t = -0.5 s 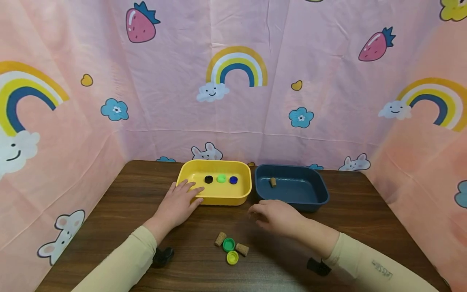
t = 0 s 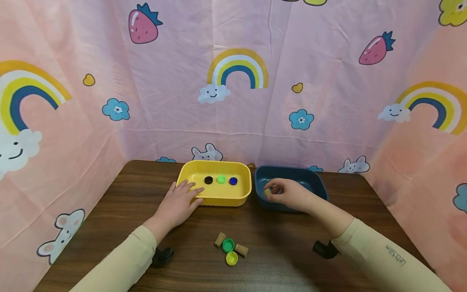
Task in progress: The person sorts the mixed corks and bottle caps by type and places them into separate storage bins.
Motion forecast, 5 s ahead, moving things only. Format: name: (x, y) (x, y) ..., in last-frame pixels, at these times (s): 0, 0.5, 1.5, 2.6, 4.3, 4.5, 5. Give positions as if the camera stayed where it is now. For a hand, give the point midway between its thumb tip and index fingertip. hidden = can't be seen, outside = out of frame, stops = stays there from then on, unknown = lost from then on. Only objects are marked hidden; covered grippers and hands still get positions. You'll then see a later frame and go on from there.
brown cork: (268, 193) (280, 180) stops
right hand: (258, 193) (272, 181) (274, 183) (276, 180) (252, 218) (243, 229) (233, 248)

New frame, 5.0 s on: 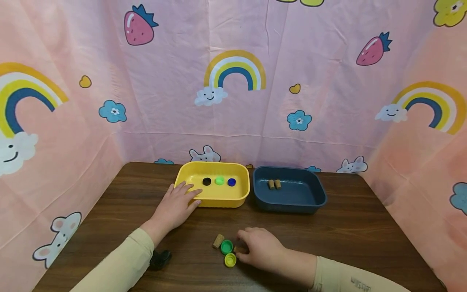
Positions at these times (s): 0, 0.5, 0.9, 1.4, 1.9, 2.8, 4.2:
brown cork: (239, 251) (241, 251) (242, 247) (248, 231) (268, 203) (286, 178) (285, 183)
right hand: (230, 251) (232, 254) (234, 249) (240, 233) (258, 205) (280, 181) (279, 184)

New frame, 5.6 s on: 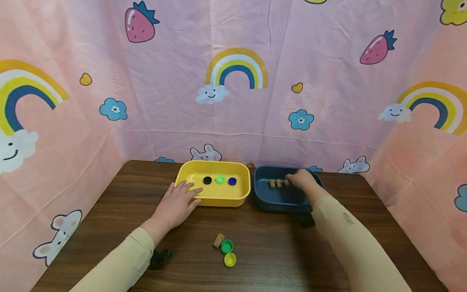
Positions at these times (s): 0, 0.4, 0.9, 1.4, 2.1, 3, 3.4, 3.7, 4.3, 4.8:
yellow bottle cap: (230, 260) (230, 260) (230, 260) (230, 260) (230, 260) (230, 261) (232, 258) (233, 244) (238, 209) (235, 189)
right hand: (282, 179) (282, 175) (269, 200) (254, 217) (220, 260) (221, 265) (224, 260) (224, 246) (227, 213) (224, 193)

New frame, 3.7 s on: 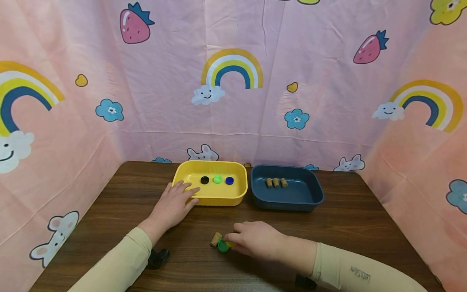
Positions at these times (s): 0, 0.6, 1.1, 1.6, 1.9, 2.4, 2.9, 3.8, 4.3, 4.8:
yellow bottle cap: (230, 243) (234, 208) (232, 188) (227, 177) (227, 180) (226, 185) (226, 189) stops
right hand: (221, 245) (224, 212) (221, 192) (219, 186) (216, 185) (216, 189) (218, 191) (212, 179) (222, 204) (227, 225)

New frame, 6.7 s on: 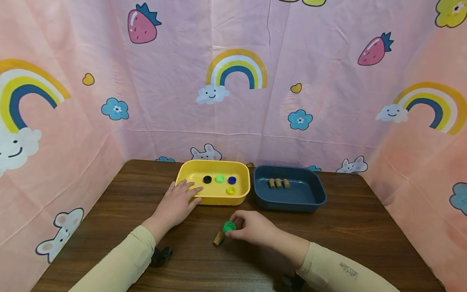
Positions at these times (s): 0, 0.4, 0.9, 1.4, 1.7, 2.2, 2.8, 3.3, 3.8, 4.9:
dark green bottle cap: (229, 228) (230, 218) (228, 196) (221, 174) (217, 170) (214, 180) (216, 188) stops
right hand: (221, 230) (222, 220) (220, 198) (213, 177) (210, 174) (207, 182) (209, 191) (210, 186) (212, 178) (234, 220)

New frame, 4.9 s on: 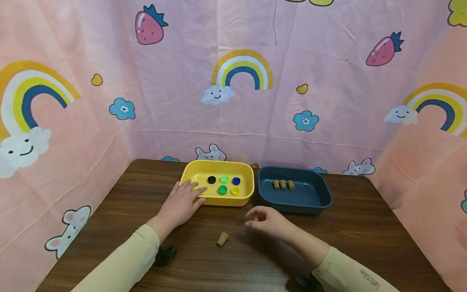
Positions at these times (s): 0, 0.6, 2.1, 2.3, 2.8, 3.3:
brown cork: (223, 239) (222, 239) (227, 230) (229, 223) (256, 193) (279, 181)
right hand: (238, 221) (218, 235) (218, 230) (221, 225) (247, 194) (270, 183)

